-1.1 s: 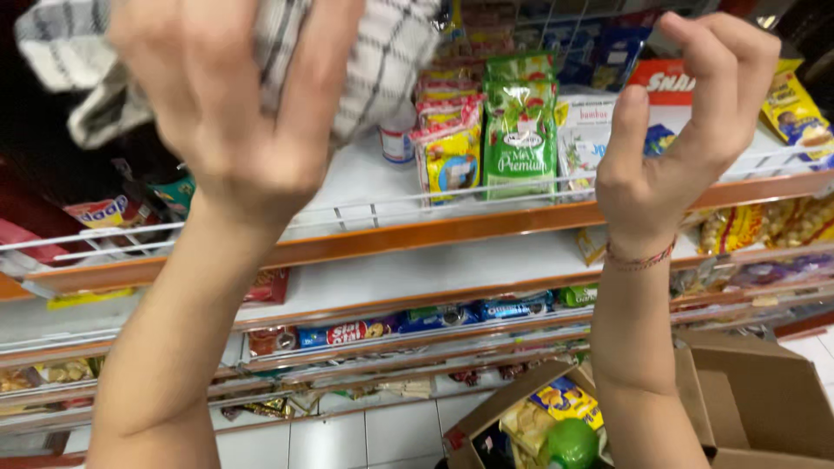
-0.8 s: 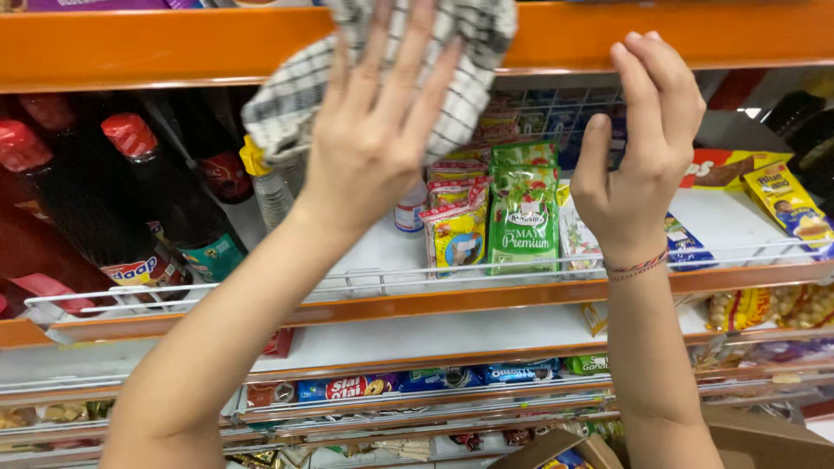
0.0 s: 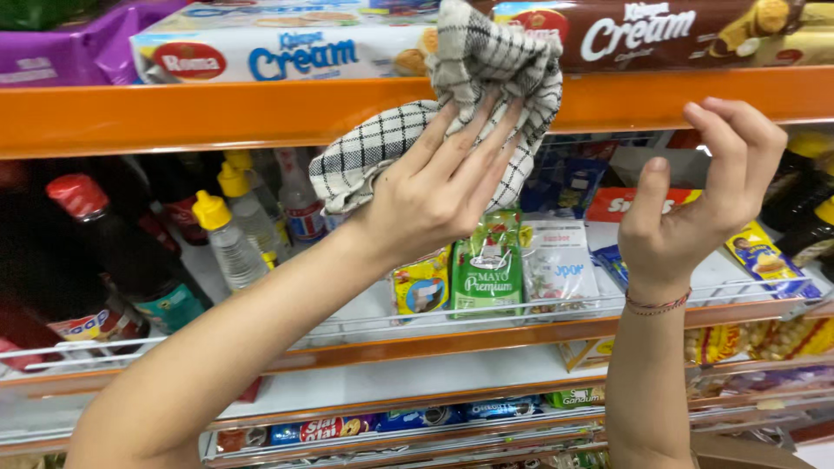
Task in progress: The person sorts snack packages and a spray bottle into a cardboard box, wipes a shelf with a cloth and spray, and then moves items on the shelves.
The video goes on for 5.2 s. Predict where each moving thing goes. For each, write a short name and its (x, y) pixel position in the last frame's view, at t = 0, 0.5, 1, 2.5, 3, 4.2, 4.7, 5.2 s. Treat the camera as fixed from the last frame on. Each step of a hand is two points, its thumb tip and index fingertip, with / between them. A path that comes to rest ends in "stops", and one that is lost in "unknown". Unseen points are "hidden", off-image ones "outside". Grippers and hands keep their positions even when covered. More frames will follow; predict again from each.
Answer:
white checkered cloth: (456, 124) (674, 118) outside (159, 105) (132, 110) outside outside outside
dark Sedaap soy sauce bottle with red cap: (52, 280) (52, 280) (52, 280) (52, 280) (52, 280) (52, 280) outside (41, 265)
left hand: (487, 164)/(498, 131) (695, 165)/(722, 127) outside (215, 172)/(125, 38) (128, 122)/(115, 102) outside outside outside
right hand: (663, 159)/(688, 120) (830, 173)/outside outside (389, 149)/(379, 93) (421, 139)/(419, 110) outside outside outside

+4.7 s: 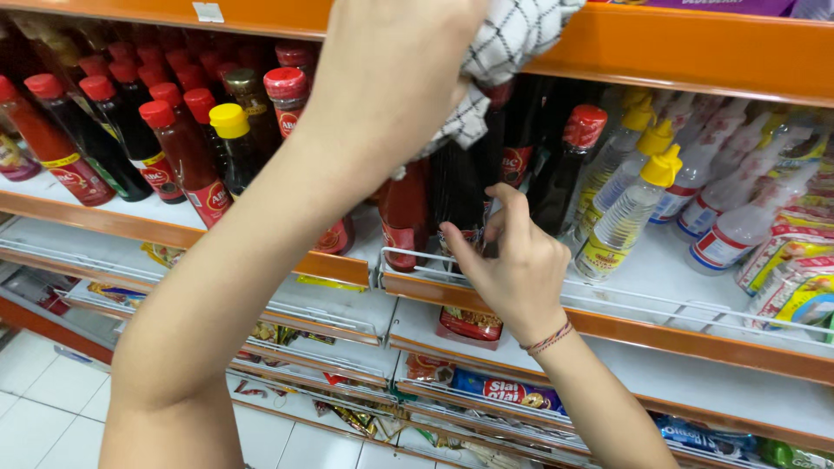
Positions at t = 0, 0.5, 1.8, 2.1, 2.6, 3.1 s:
white checkered cloth: (495, 59) (359, 116) (547, 317) (501, 305) (499, 301) (711, 320)
dark Sedaap soy sauce bottle with red cap: (463, 189) (500, 200) (532, 227) stops
left hand: (442, 54)/(467, 14) (358, 148)/(303, 87) (586, 350)/(595, 334) (556, 343)/(552, 320) (550, 332)/(549, 310) (755, 353)/(797, 331)
right hand: (450, 222)/(491, 187) (469, 224)/(496, 207) (642, 340)/(643, 319) (698, 349)/(693, 323) (742, 353)/(744, 326) (811, 381)/(827, 356)

